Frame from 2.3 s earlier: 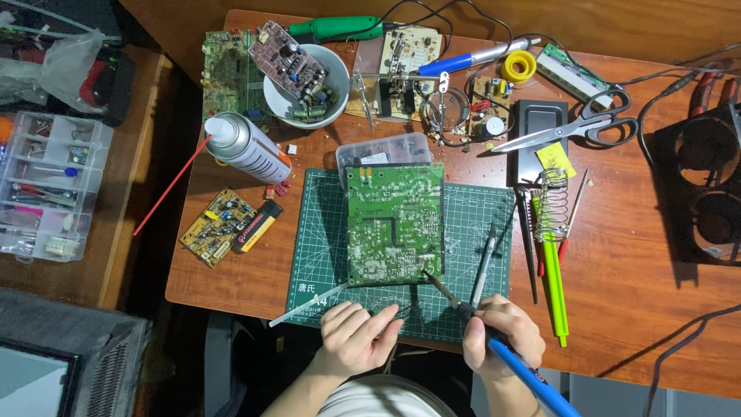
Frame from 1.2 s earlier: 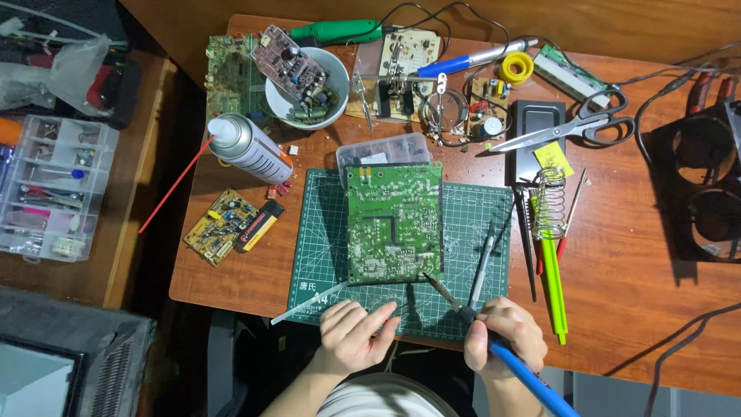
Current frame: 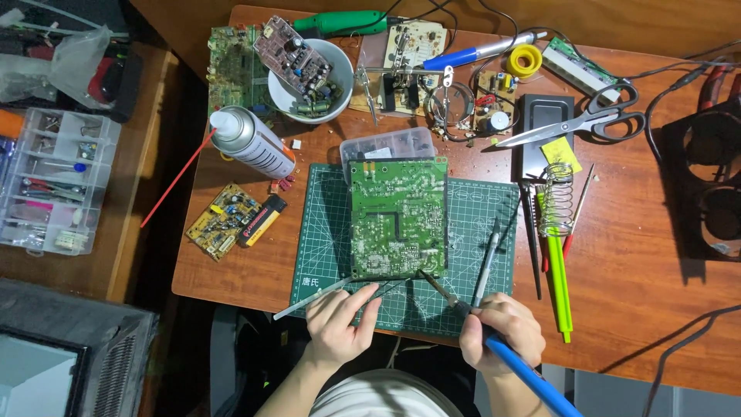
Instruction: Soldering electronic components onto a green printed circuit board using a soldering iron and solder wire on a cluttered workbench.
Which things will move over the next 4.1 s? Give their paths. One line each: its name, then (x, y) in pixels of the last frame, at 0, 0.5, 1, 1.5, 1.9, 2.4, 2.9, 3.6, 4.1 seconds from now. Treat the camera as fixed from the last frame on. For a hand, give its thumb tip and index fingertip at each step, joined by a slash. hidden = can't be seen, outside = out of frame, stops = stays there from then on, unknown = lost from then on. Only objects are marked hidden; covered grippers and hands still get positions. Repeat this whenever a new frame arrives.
blue-handled soldering iron: (494, 343) (510, 352) (503, 346) stops
right hand: (473, 316)/(477, 319) (494, 327)/(495, 328) (483, 316)/(486, 325) (484, 316)/(487, 325) (479, 317)/(482, 325) (486, 316)/(488, 325) stops

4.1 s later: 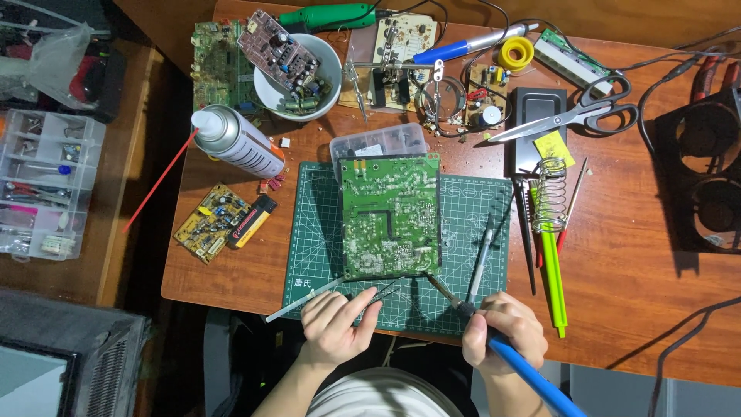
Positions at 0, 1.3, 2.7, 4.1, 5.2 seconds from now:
blue-handled soldering iron: (496, 343) (512, 355) (520, 353) (504, 345) (500, 345)
black tweezers: (382, 292) (404, 305) (397, 295) (403, 283) (399, 284)
left hand: (380, 301)/(375, 290) (396, 312)/(398, 305) (388, 303)/(390, 292) (395, 291)/(398, 280) (390, 293)/(391, 282)
right hand: (478, 313)/(481, 322) (502, 331)/(502, 331) (511, 328)/(512, 328) (484, 316)/(487, 324) (482, 317)/(482, 324)

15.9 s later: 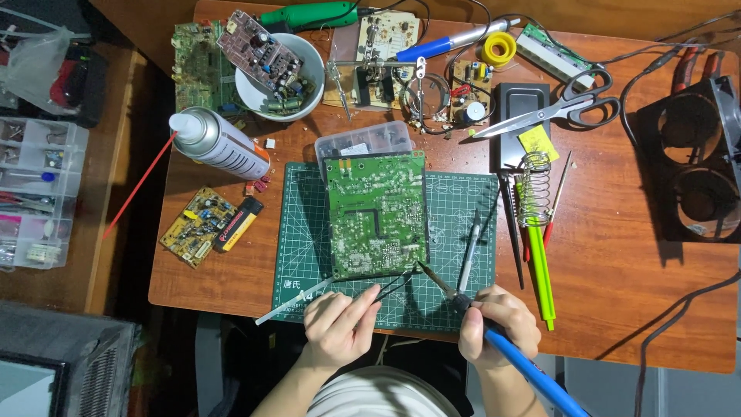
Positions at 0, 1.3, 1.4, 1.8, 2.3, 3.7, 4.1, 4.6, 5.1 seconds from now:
right hand: (474, 307)/(477, 314) (488, 316)/(489, 316) (485, 313)/(487, 316) (474, 306)/(476, 311) (480, 314)/(483, 317) (469, 308)/(472, 314) (473, 310)/(477, 315) (471, 307)/(473, 309) (467, 307)/(470, 310)

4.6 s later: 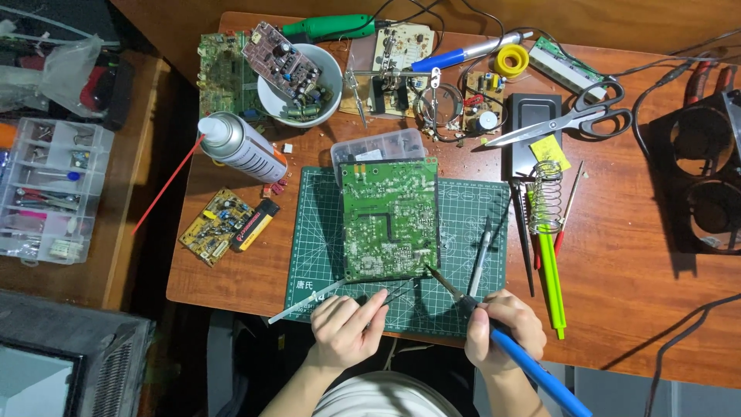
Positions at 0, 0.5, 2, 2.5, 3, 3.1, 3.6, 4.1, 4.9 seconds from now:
blue-handled soldering iron: (499, 336) (498, 339) (491, 338) (494, 338) (497, 337) (498, 339) (506, 356) (499, 355) (503, 360)
right hand: (481, 311)/(483, 313) (478, 311)/(480, 314) (471, 311)/(475, 313) (475, 310)/(477, 313) (477, 309)/(481, 313) (478, 311)/(481, 314) (492, 328)/(492, 329) (479, 327)/(480, 330) (488, 336)/(488, 336)

